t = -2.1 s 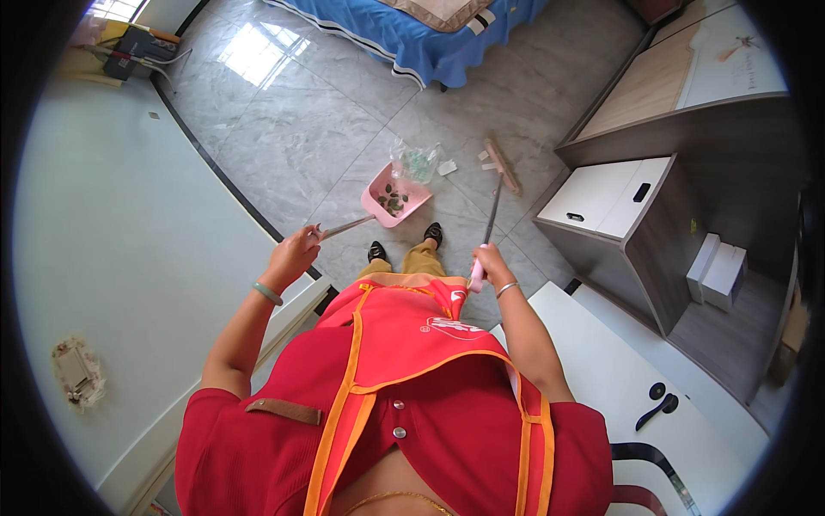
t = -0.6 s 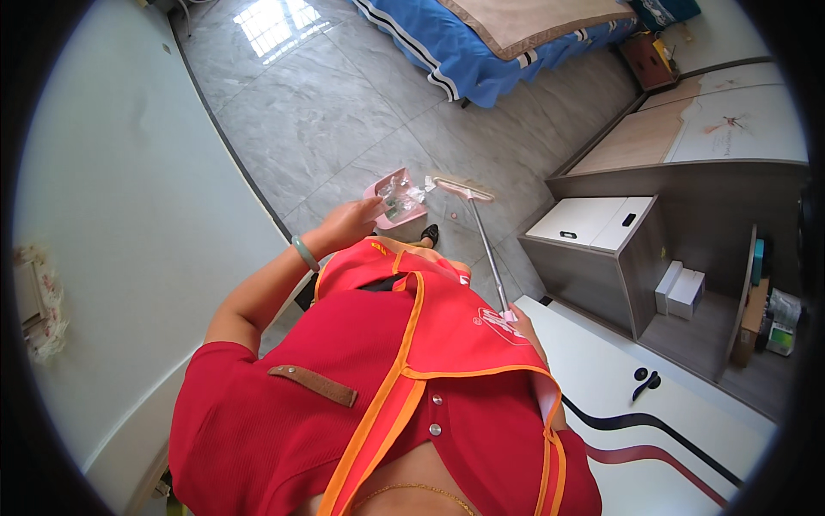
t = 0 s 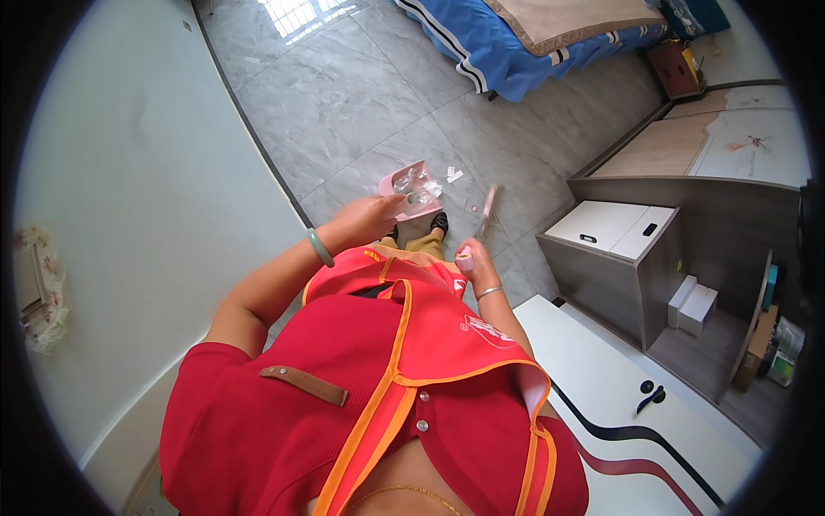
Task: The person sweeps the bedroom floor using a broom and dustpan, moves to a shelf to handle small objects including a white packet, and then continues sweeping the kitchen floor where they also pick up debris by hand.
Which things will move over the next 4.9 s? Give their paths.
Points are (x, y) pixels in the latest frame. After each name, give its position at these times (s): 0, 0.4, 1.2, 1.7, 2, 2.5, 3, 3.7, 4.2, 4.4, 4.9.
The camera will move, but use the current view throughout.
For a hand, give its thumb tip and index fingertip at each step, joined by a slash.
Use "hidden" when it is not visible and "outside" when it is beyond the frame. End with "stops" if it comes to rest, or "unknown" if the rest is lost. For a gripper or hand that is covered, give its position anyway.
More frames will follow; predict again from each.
pink broom with metal handle: (487, 213) (449, 174) (441, 206) (481, 197) (488, 207) (466, 219) (485, 193) (428, 250) (482, 244) (433, 258) (413, 264)
pink long-handled dustpan: (411, 192) (412, 189) (417, 194) (416, 201) (415, 207) (435, 231) (421, 269) (374, 287) (366, 298) (363, 300) (352, 304)
crumpled clear plastic bag: (416, 191) (419, 186) (418, 189) (423, 198) (421, 204) (431, 220) (418, 257) (375, 278) (370, 286) (367, 286) (352, 295)
white paper scrap: (434, 188) (433, 185) (436, 196) (438, 205) (438, 211) hidden hidden hidden hidden hidden hidden
left hand: (392, 220)/(403, 197) (402, 214)/(412, 198) (406, 220)/(415, 204) (398, 230)/(407, 209) (394, 236)/(401, 212) (400, 241)/(401, 231) (387, 302)/(379, 279) (362, 320)/(360, 299) (358, 327)/(356, 307) (359, 325)/(358, 307) (351, 335)/(346, 315)
right hand: (463, 240)/(462, 245) (482, 247)/(482, 250) (474, 311)/(473, 298) (498, 299)/(506, 283) (491, 297)/(494, 291) (524, 323)/(525, 299) (516, 268)/(514, 262) (512, 341)/(515, 317) (496, 313)/(496, 309) (491, 334)/(490, 327) (505, 354)/(505, 334)

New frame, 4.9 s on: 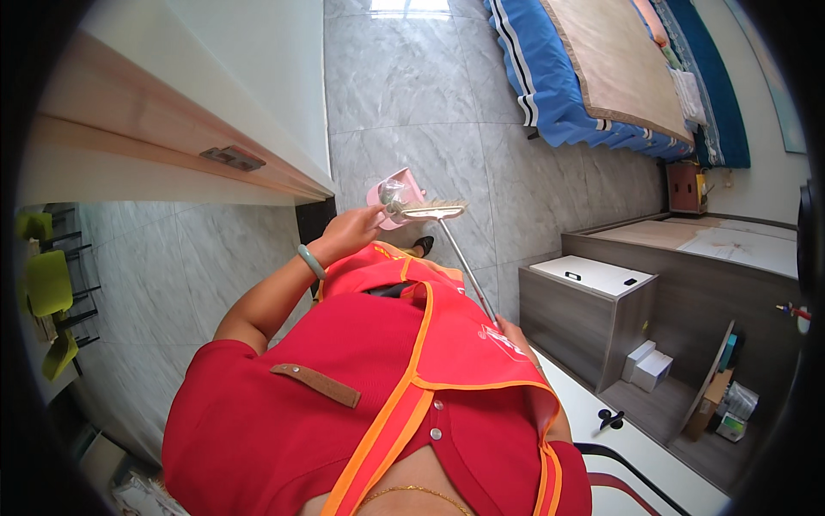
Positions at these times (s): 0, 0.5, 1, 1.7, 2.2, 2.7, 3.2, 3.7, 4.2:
pink broom with metal handle: (437, 215) (454, 163) (416, 142) (471, 222) (424, 253) (441, 239) (435, 249) (389, 250) (385, 263)
pink long-handled dustpan: (397, 199) (387, 209) (412, 213) (381, 267) (359, 288) (363, 292) (362, 286) (359, 288) (355, 292)
crumpled clear plastic bag: (394, 196) (391, 200) (415, 200) (386, 257) (361, 278) (368, 279) (365, 276) (354, 288) (353, 290)
small pink bottle cap: (424, 194) (424, 194) (424, 194) (424, 194) (412, 208) (398, 224) hidden hidden hidden
left hand: (378, 230)/(382, 209) (378, 244)/(379, 225) (384, 270)/(379, 246) (351, 307)/(351, 283) (347, 301)/(348, 282) (350, 295)/(352, 276) (343, 296)/(345, 278) (341, 299)/(343, 282) (338, 307)/(340, 288)
right hand: (492, 334)/(494, 317) (522, 273)/(523, 251) (482, 212)/(478, 202) (496, 318)/(499, 306) (490, 337)/(495, 322) (477, 329)/(477, 320) (502, 345)/(506, 326) (471, 341)/(469, 323) (500, 355)/(495, 335)

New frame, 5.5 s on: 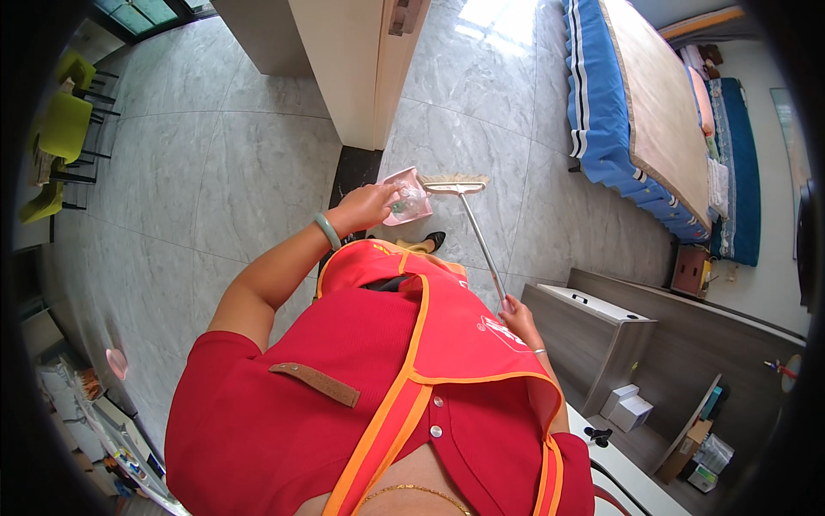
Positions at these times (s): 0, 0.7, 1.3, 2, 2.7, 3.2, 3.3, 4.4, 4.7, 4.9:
pink broom with metal handle: (459, 190) (446, 201) (496, 195) (434, 200) (461, 193) (456, 180) (449, 182) (447, 272) (442, 282) (429, 272)
pink long-handled dustpan: (407, 197) (404, 216) (401, 207) (384, 208) (367, 207) (335, 189) (324, 185) (273, 181) stops
crumpled clear plastic bag: (405, 200) (402, 204) (399, 209) (380, 210) (368, 209) (333, 193) (323, 188) (269, 185) stops
left hand: (390, 205)/(396, 190) (410, 194)/(419, 180) (393, 193)/(398, 179) (367, 201)/(375, 187) (317, 214)/(324, 201) (260, 195)/(264, 174) (248, 188)/(252, 167) (203, 170)/(215, 157) stops
right hand: (502, 312)/(509, 292) (497, 315)/(501, 298) (509, 301)/(515, 287) (499, 328)/(504, 308) (505, 285)/(502, 285) (458, 287)/(457, 293) (445, 291)/(445, 296) (362, 378)/(371, 376) (386, 310)/(395, 310) (356, 283)/(368, 283)

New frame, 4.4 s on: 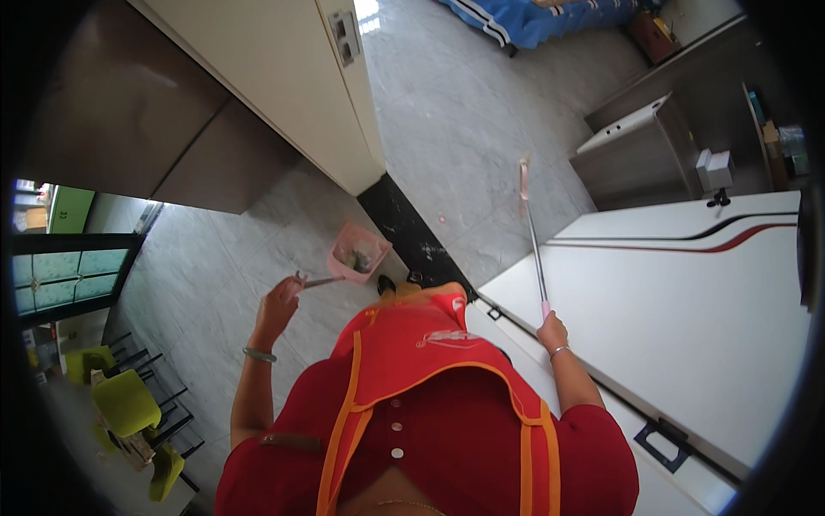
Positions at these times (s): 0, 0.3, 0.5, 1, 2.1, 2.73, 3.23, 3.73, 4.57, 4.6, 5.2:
pink broom with metal handle: (526, 196) (530, 207) (515, 209) (380, 236) (267, 311) (321, 313) (266, 324) (277, 336) (261, 331) (259, 324) (149, 296)
pink long-handled dustpan: (358, 253) (361, 252) (355, 253) (276, 283) (214, 367) (206, 372) (201, 375) (196, 375) (143, 331) (142, 326) (124, 308)
crumpled clear plastic bag: (358, 258) (361, 256) (354, 257) (278, 286) (216, 369) (207, 372) (202, 375) (196, 375) (143, 333) (142, 327) (124, 309)
small pink bottle cap: (442, 219) (442, 219) (442, 219) (442, 219) (442, 219) (442, 219) (277, 286) (161, 224) stops
left hand: (295, 300)/(295, 282) (296, 302)/(299, 288) (289, 300)/(293, 285) (256, 322)/(261, 308) (194, 375)/(193, 362) (191, 368)/(193, 355) (188, 369)/(189, 365) (185, 393)/(184, 383) (149, 383)/(143, 372) (147, 381)/(141, 371) (118, 354)/(115, 345)
right hand: (546, 326)/(550, 319) (514, 264)/(519, 258) (477, 268)/(484, 260) (356, 311)/(363, 300) (321, 409)/(327, 386) (333, 402)/(342, 386) (333, 433)/(344, 416) (312, 387)/(317, 389) (279, 375)/(280, 379) (277, 373)/(278, 378) (152, 321)/(153, 322)

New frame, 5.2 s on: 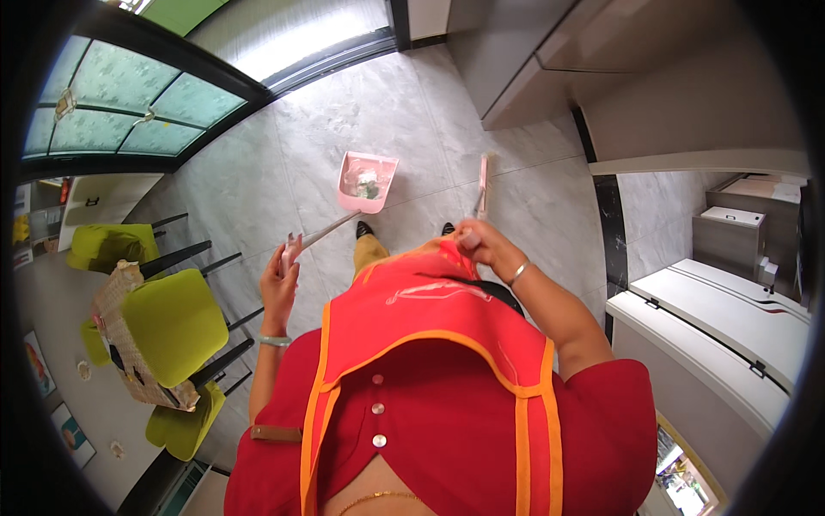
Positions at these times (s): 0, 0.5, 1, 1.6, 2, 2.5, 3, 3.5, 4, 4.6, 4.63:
pink broom with metal handle: (482, 188) (362, 108) (267, 87) (285, 86) (325, 72) (345, 51) (358, 67) (412, 66) (317, 120) (371, 77) (362, 83)
pink long-handled dustpan: (366, 182) (327, 166) (303, 159) (310, 141) (318, 139) (318, 136) (324, 129) (312, 144) stops
crumpled clear plastic bag: (366, 183) (332, 169) (309, 164) (314, 150) (322, 145) (323, 141) (328, 134) (318, 148) stops
small pink bottle cap: (367, 88) (367, 88) (367, 88) (367, 88) (367, 88) (367, 88) (367, 88) (367, 88) (304, 97) (329, 112) (329, 112)
left hand: (297, 264)/(287, 245) (243, 230)/(237, 214) (230, 195)/(223, 184) (229, 162)/(221, 155) (233, 161)/(226, 152) (237, 146)/(232, 135) (231, 119)/(232, 106) (218, 134)/(220, 118) (217, 129)/(221, 118) (225, 125)/(228, 120) (224, 126)/(227, 118)
right hand: (457, 226)/(461, 229) (361, 153)/(366, 155) (324, 101)/(332, 101) (370, 51)/(377, 55) (415, 67)/(422, 73) (415, 76)/(420, 82) (428, 115)/(434, 122) (415, 102)/(421, 107) (393, 167)/(406, 161) (392, 161)/(397, 146) (394, 164)/(399, 149)

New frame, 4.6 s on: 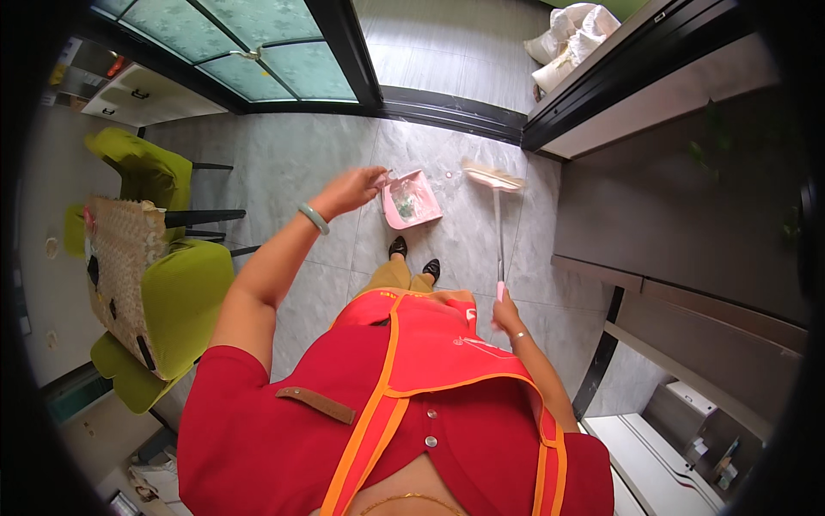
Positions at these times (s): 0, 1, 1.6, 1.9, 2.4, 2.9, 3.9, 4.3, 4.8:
pink broom with metal handle: (495, 183) (459, 133) (429, 210) (436, 197) (497, 171) (554, 180) (531, 171) stops
small pink bottle cap: (449, 174) (449, 174) (449, 174) (449, 174) (449, 174) (449, 174) (449, 174) (432, 192) (430, 199)
left hand: (381, 187)/(384, 174) (330, 223)/(335, 202) (337, 222)/(343, 205) (331, 221)/(338, 201) (445, 204)/(457, 171) (637, 144)/(644, 124) (458, 192)/(452, 180) (430, 197)/(430, 192) (429, 200)/(429, 199)
right hand: (498, 300)/(504, 283) (507, 210)/(505, 202) (492, 314)/(491, 306) (498, 314)/(498, 307) (566, 228)/(558, 218) (651, 122)/(637, 119) (460, 185)/(458, 185) (442, 204)/(440, 203) (430, 202)/(432, 204)

